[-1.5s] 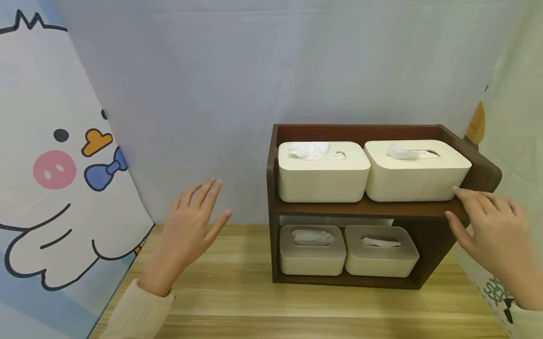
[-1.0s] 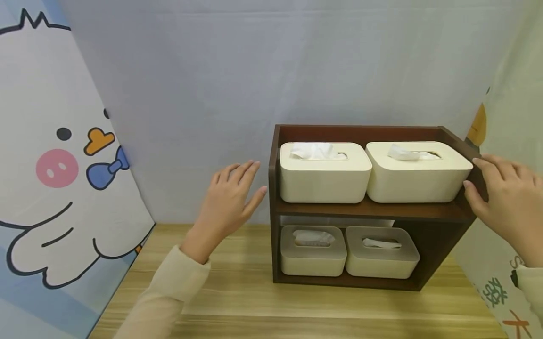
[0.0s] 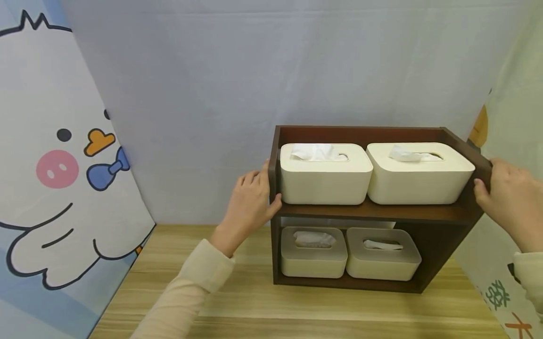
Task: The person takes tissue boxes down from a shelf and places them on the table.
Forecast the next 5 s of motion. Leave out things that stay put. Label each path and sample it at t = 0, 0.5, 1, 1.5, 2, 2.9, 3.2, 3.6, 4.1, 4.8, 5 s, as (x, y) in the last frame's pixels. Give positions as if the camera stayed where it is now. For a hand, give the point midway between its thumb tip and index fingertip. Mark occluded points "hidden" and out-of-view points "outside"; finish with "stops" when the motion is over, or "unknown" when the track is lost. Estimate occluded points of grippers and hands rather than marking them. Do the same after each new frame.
dark brown wooden shelf: (369, 210) (369, 210) (359, 209) (331, 209) (312, 216) (311, 221) stops
cream plastic tissue box: (326, 173) (326, 173) (314, 173) (285, 173) (268, 177) (267, 178) stops
cream plastic tissue box: (418, 173) (418, 173) (407, 173) (378, 172) (363, 179) (363, 184) stops
cream plastic tissue box: (314, 251) (314, 251) (305, 251) (283, 252) (268, 258) stops
left hand: (271, 177) (272, 177) (259, 177) (232, 177) (214, 181) (224, 169) (247, 157) (259, 169) (261, 171) stops
right hand: (472, 173) (471, 174) (458, 174) (426, 169) (413, 177) (404, 160) (405, 160) (409, 170) stops

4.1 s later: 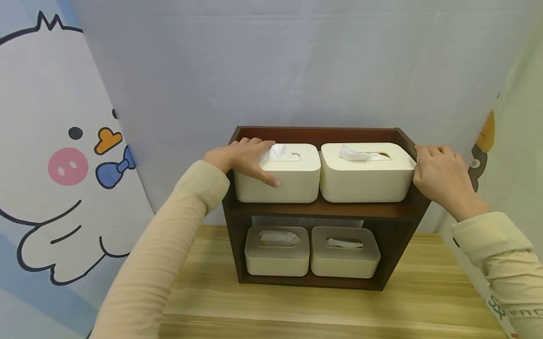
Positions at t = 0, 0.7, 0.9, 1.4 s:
cream plastic tissue box: (277, 172) (277, 172) (278, 172) (277, 158)
left hand: (273, 162) (274, 163) (274, 163) (275, 150)

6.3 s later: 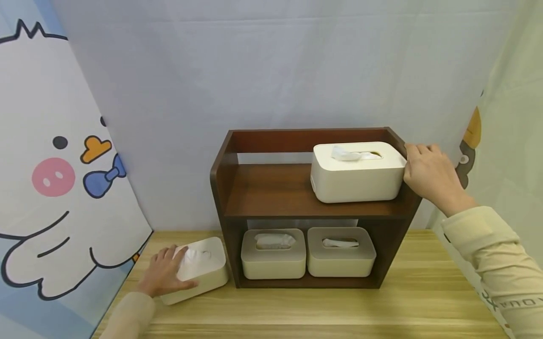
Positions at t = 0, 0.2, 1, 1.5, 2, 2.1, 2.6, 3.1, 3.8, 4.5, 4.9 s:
left hand: (195, 259) (194, 260) (182, 263) (174, 259) (169, 249) (169, 242) (175, 192) (198, 146) (269, 143) (324, 162) (331, 165)

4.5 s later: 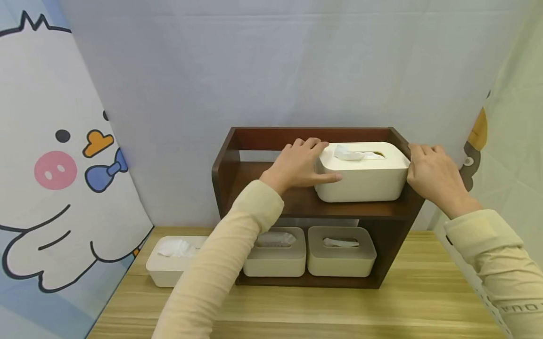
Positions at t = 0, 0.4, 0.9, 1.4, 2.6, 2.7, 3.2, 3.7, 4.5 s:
cream plastic tissue box: (361, 171) (360, 172) (361, 171) (349, 173) (349, 174) (349, 173) (342, 180) (327, 167) (270, 131)
left hand: (327, 161) (335, 164) (335, 167) (325, 168) (334, 168) (334, 168) (327, 175) (313, 162) (259, 130)
right hand: (401, 154) (401, 154) (401, 153) (402, 154) (404, 153) (403, 154) (408, 163) stops

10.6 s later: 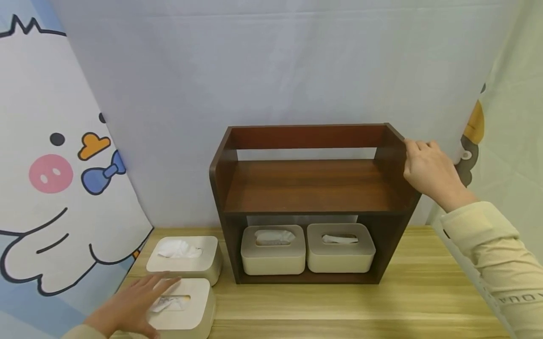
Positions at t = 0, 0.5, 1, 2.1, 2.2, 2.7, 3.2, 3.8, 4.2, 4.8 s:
cream plastic tissue box: (273, 250) (273, 250) (273, 250) (273, 250) (273, 250) (272, 254) (272, 254) (273, 256) (273, 258) (272, 265)
left hand: (176, 297) (214, 286) (254, 271) (271, 236) (271, 236) (271, 243) (269, 246) (270, 247) (271, 249) (270, 256)

